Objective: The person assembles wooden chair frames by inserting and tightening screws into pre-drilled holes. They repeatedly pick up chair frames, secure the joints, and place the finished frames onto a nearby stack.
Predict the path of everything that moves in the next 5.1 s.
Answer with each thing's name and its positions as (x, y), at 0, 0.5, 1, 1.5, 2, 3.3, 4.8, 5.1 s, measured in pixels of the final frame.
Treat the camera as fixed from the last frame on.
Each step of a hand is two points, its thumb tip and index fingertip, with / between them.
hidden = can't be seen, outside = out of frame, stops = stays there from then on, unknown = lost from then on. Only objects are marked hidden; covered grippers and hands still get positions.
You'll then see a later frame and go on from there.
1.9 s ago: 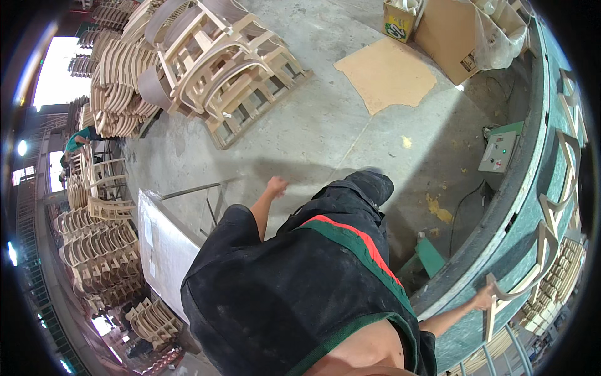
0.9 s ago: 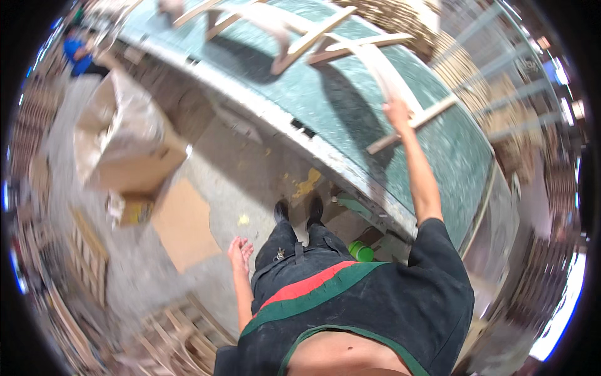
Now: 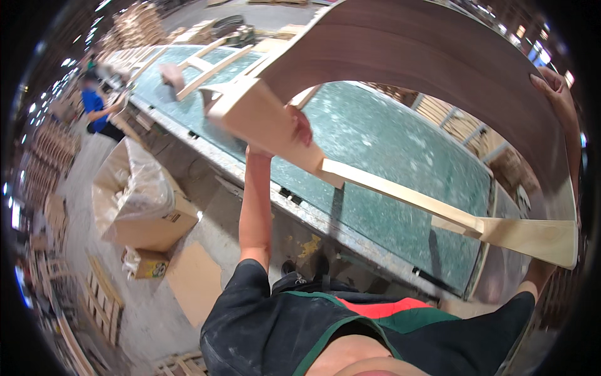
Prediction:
wooden chair back frame with curved backrest: (404, 160) (366, 144) outside outside outside outside outside outside
wooden seat frame with legs and handwriting: hidden hidden hidden outside outside (471, 357) outside outside
left hand: (265, 119)/(301, 123) (221, 206)/(232, 210) unknown
right hand: (534, 75)/(528, 69) (529, 170)/(513, 138) outside/(184, 314) outside outside outside unknown

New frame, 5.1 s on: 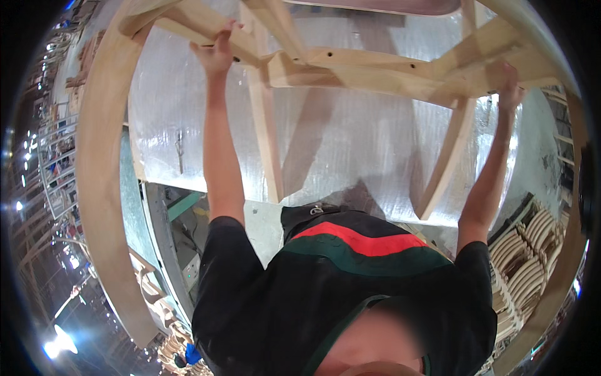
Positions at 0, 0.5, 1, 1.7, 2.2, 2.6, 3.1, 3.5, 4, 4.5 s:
wooden seat frame with legs and handwriting: (338, 56) (265, 23) (378, 53) stops
dark-handled hex key tool: (179, 149) (179, 149) (221, 141) (542, 134) (507, 101) (506, 105) (508, 101) (506, 103) (501, 102) (506, 103)
left hand: (227, 28)/(227, 23) (187, 146)/(181, 142) (226, 150)/(221, 142) (419, 56)/(418, 48) (405, 68)/(419, 64) (417, 64)/(416, 56) (433, 66)/(423, 52) (427, 67)/(421, 55) (421, 71)/(411, 61) (405, 61)/(408, 55)
right hand: (505, 64)/(502, 58) (502, 65)/(502, 60) (503, 78)/(544, 102) (545, 138)/(547, 129) (503, 98)/(509, 94) (497, 88)/(500, 88) (499, 87)/(499, 85) (499, 89)/(500, 93) (492, 94)/(494, 91) (488, 89)/(494, 93)

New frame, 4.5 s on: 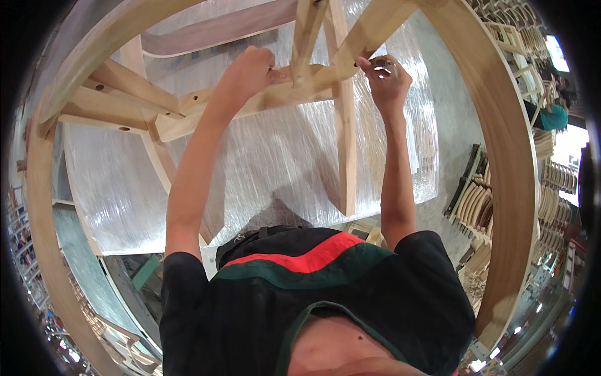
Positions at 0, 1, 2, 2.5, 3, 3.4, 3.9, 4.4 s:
dark-handled hex key tool: (377, 64) (378, 61) (383, 62) (286, 92) (107, 139) (93, 144) (113, 131) (109, 139)
thin metal bolt: hidden (260, 72) (265, 73) (264, 111) (190, 85) hidden hidden hidden
left hand: (269, 73)/(272, 66) (272, 79)/(275, 60) (280, 73)/(278, 66) (281, 116)/(277, 103) (114, 137)/(109, 140) (98, 137)/(91, 140) (111, 136)/(108, 134) (114, 132)/(108, 129)
right hand: (360, 61)/(370, 62) (369, 62)/(372, 59) (371, 60)/(373, 60) (284, 98)/(288, 88) (188, 83)/(188, 78) (193, 94)/(199, 88) (189, 99)/(202, 83) (194, 95)/(201, 89)

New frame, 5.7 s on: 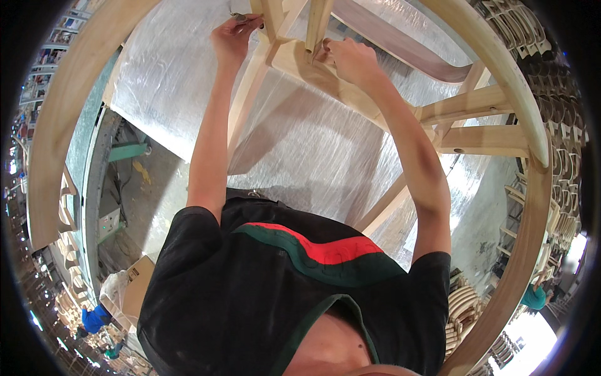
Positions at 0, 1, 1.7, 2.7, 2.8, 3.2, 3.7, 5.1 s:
wooden chair back frame with curved backrest: (347, 94) (347, 94) (347, 94) (344, 231) (327, 249) (311, 344) (315, 373) (295, 359)
wooden seat frame with legs and handwriting: (385, 70) (337, 21) outside outside stops
dark-handled hex key tool: (242, 19) (206, 88) (166, 68) hidden hidden hidden hidden hidden
left hand: (260, 20)/(257, 18) (211, 89)/(206, 90) (170, 77)/(167, 68) (259, 98)/(274, 65) (286, 189)/(315, 142) (313, 351)/(345, 335) outside (315, 368)/(320, 362)
right hand: (335, 54)/(337, 54) (458, 28)/outside outside (216, 237)/(224, 222) (219, 330)/(225, 305) outside (271, 342)/(279, 338) (253, 357)/(250, 350)

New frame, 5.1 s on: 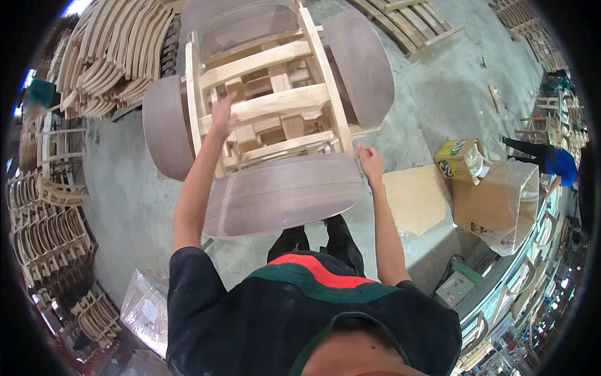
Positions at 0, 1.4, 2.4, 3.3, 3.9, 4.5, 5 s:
wooden chair back frame with curved backrest: (272, 118) (267, 129) (250, 65) stops
wooden chair back frame with curved backrest: hidden hidden (468, 354) (473, 353) outside outside outside
left hand: (231, 97)/(227, 101) (213, 181)/(223, 180) (346, 214)/(343, 212) (464, 301)/(460, 300) (457, 369)/outside outside outside
right hand: (356, 146)/(359, 152) (361, 140)/(361, 139) (398, 303)/(397, 301) (454, 360)/(454, 359) outside (342, 362)/(336, 358) (244, 343)/(241, 336)

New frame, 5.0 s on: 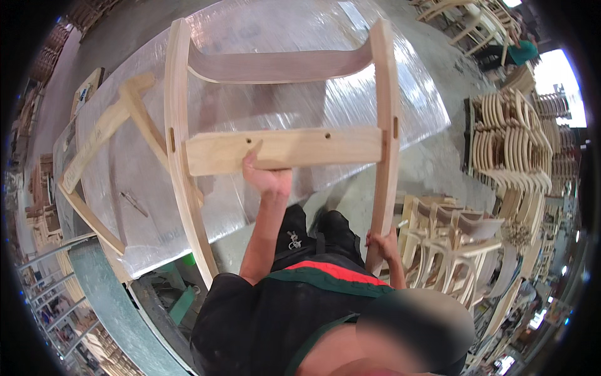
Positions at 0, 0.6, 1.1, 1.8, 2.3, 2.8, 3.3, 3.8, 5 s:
wooden seat frame with legs and handwriting: (113, 146) (113, 146) (67, 141) outside (247, 22) (254, 29) (230, 38) (244, 44) (204, 66)
wooden chair back frame with curved backrest: (282, 146) (262, 81) (257, 67) (245, 60) stops
dark-handled hex key tool: (133, 202) (133, 202) (133, 202) (133, 202) (133, 202) (133, 202) (133, 202) (133, 202) (141, 220)
left hand: (251, 156)/(258, 137) (84, 180)/(92, 167) (37, 172)/(37, 156) outside outside outside outside outside (142, 221)/(142, 231)
right hand: (371, 238)/(373, 231) (367, 121)/(362, 115) (350, 110)/(352, 107) outside outside outside outside outside outside

